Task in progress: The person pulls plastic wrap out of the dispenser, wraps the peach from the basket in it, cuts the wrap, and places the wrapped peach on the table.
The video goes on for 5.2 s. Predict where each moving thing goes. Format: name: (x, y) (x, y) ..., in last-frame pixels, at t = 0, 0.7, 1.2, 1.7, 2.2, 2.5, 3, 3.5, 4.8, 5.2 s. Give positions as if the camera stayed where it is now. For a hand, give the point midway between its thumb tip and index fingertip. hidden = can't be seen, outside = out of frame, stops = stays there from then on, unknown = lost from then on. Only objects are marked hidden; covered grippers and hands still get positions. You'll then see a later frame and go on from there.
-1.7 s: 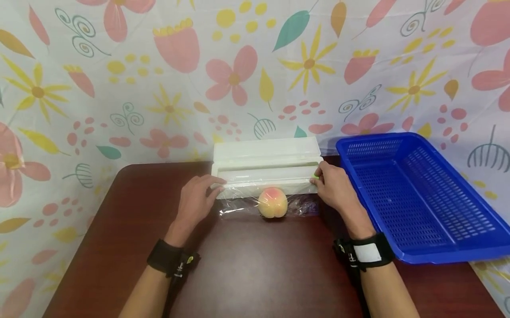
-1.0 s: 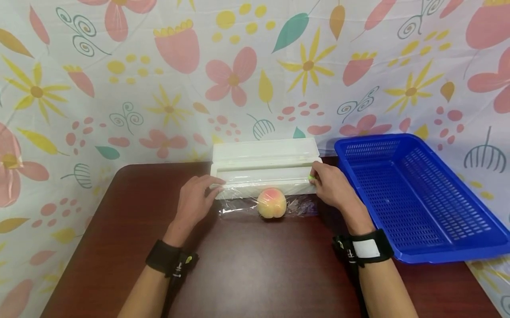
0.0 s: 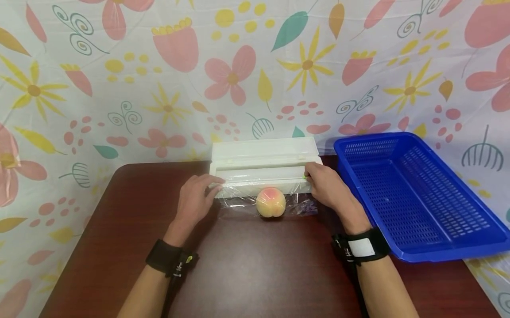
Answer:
small green cutter slider: (307, 178) (301, 178) (299, 178) (289, 180) (273, 182) (272, 182) (270, 182) (268, 183) hidden hidden
right hand: (316, 177) (311, 178) (308, 179) (298, 181) (283, 182) (284, 182) (282, 183) (281, 184) (262, 183) (259, 185)

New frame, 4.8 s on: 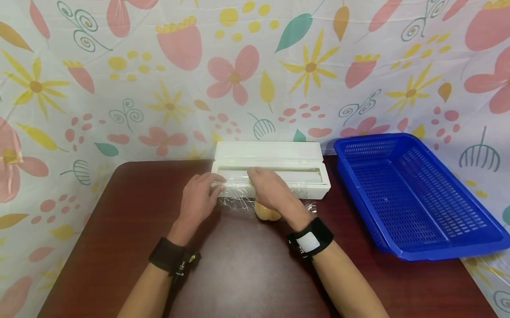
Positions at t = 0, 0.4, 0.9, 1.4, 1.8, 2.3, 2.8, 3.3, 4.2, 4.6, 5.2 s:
left hand: (232, 184) (232, 184) (231, 184) (228, 179) (230, 179) (230, 178) (225, 175) (221, 172) (227, 177) (232, 181) (234, 185)
right hand: (265, 184) (261, 185) (254, 185) (250, 183) (249, 184) (245, 182) (230, 182) (224, 183) (224, 182) (239, 185) (280, 174)

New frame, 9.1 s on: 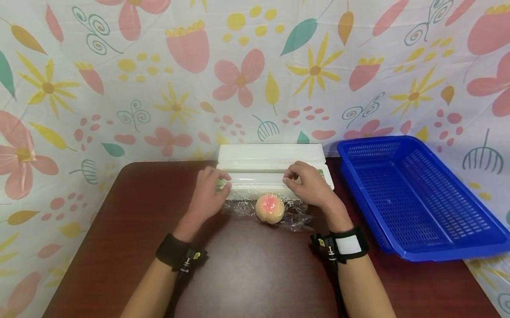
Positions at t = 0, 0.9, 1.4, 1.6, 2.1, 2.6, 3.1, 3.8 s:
yellow-pink peach: (269, 208) (269, 208) (269, 209) (268, 209) (264, 210) (262, 211) (262, 210) (266, 197)
clear plastic wrap sheet: (267, 205) (268, 206) (265, 207) (263, 207) (254, 207) (252, 208) (251, 208) (258, 190)
left hand: (237, 183) (232, 187) (233, 186) (234, 187) (235, 187) (234, 188) (230, 183) (200, 176)
right hand: (292, 180) (298, 202) (286, 212) (282, 214) (272, 216) (270, 217) (269, 217) (273, 204)

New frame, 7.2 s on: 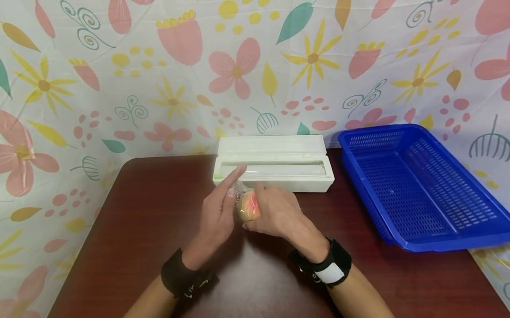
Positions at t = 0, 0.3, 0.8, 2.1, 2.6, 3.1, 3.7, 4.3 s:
yellow-pink peach: (251, 206) (250, 208) (248, 212) (241, 211) (237, 226) (231, 239) (226, 229) (216, 208)
clear plastic wrap sheet: (244, 199) (247, 201) (248, 211) (249, 211) (254, 237) (254, 247) (250, 238) (238, 211)
left hand: (244, 179) (249, 182) (262, 199) (244, 206) (241, 224) (236, 238) (238, 227) (224, 196)
right hand: (258, 211) (257, 213) (252, 214) (235, 217) (236, 228) (235, 228) (237, 218) (262, 161)

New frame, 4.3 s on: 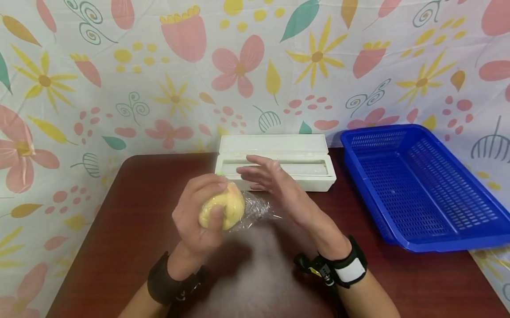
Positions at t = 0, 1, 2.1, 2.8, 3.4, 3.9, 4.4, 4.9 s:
yellow-pink peach: (222, 207) (217, 195) (226, 201) (240, 214) (240, 219) (238, 225) (243, 231) (242, 229)
clear plastic wrap sheet: (244, 210) (236, 202) (228, 203) (240, 214) (240, 219) (238, 225) (245, 235) (244, 232)
left hand: (229, 195) (218, 176) (228, 179) (243, 187) (239, 189) (252, 212) (266, 228) (266, 221)
right hand: (266, 160) (244, 185) (235, 190) (237, 195) (239, 209) (249, 209) (251, 188) (250, 198)

